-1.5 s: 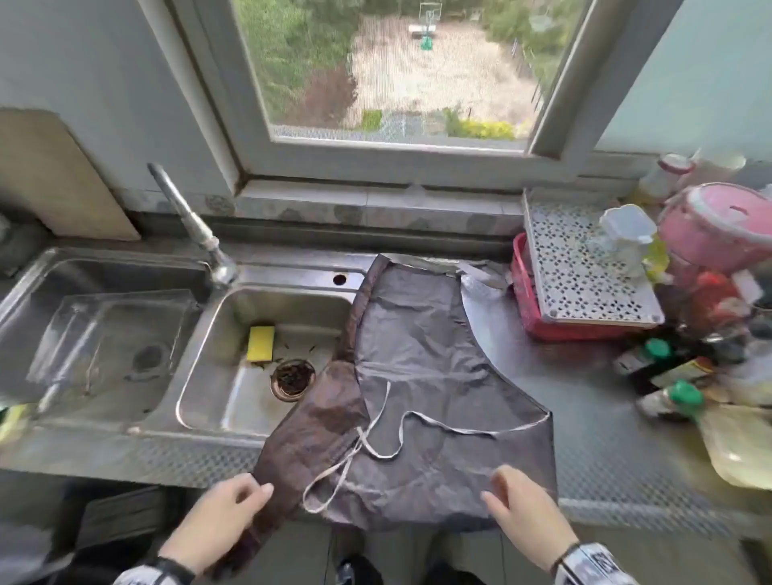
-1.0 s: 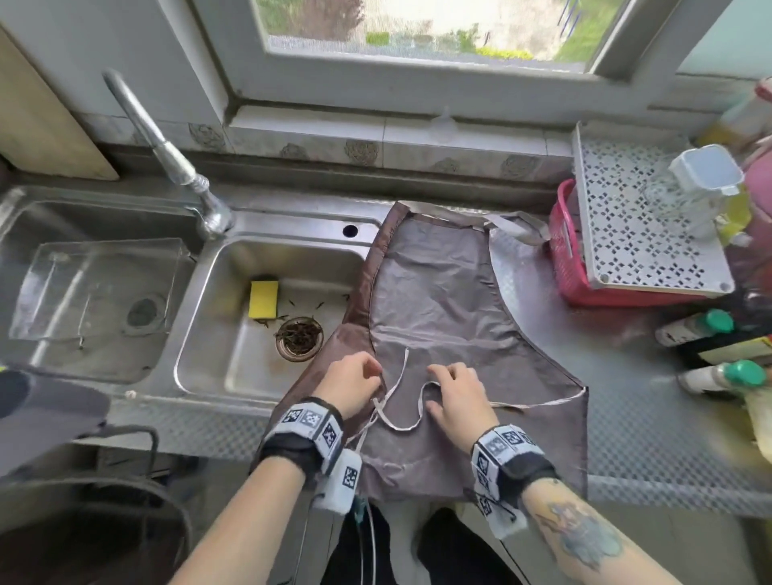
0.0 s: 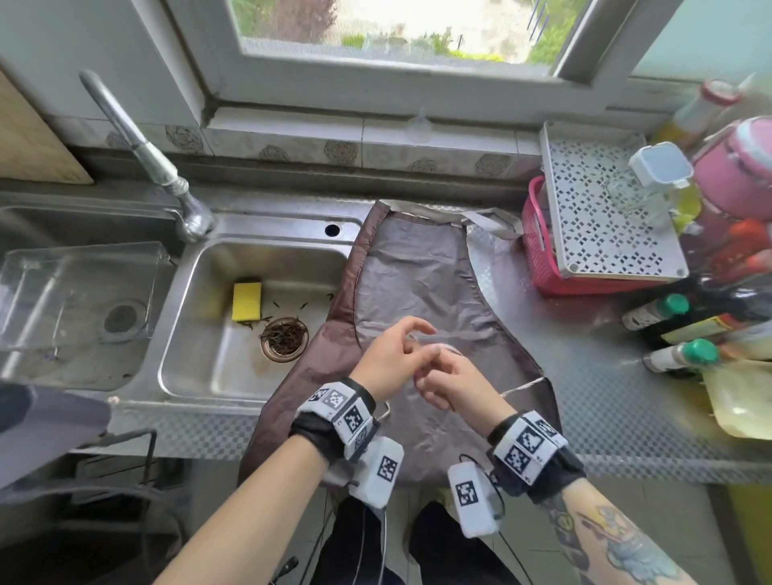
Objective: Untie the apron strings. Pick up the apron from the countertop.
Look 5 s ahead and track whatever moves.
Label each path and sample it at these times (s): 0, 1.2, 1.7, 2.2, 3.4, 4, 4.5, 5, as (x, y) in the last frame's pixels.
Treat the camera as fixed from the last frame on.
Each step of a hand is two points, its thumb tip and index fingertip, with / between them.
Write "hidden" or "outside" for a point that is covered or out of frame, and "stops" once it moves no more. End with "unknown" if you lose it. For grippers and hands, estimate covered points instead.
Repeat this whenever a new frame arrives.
brown apron: (416, 356) (419, 370) (419, 359) (419, 357) (421, 355) (411, 354) (421, 335) (418, 345)
left hand: (436, 350)/(437, 335) (443, 375)/(430, 384) (437, 374)/(432, 390) (337, 356)/(334, 375) (435, 347)/(422, 372) (436, 352)/(446, 360) (460, 376)/(454, 375) (459, 385)/(453, 384)
right hand: (419, 376)/(405, 367) (454, 410)/(440, 410) (469, 361)/(459, 379) (610, 386)/(588, 395) (531, 377)/(525, 388) (457, 373)/(449, 371) (454, 380)/(454, 369) (465, 373)/(469, 379)

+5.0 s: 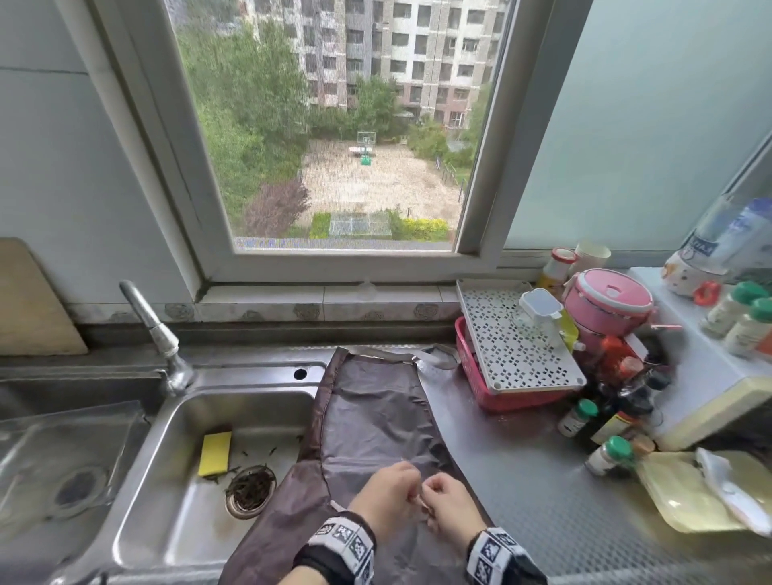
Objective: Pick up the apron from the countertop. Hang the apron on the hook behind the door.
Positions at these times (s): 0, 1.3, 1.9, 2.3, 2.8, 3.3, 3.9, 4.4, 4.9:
brown apron: (380, 473) (381, 487) (376, 480) (379, 511) (418, 572) outside hidden hidden hidden
left hand: (414, 504)/(409, 504) (342, 483)/(326, 471) (321, 465)/(302, 459) (368, 488)/(367, 479) (389, 466)/(393, 456) outside unknown
right hand: (421, 493)/(424, 498) (440, 485)/(449, 488) (366, 440)/(382, 429) (340, 403)/(351, 403) (454, 476)/(455, 467) outside unknown

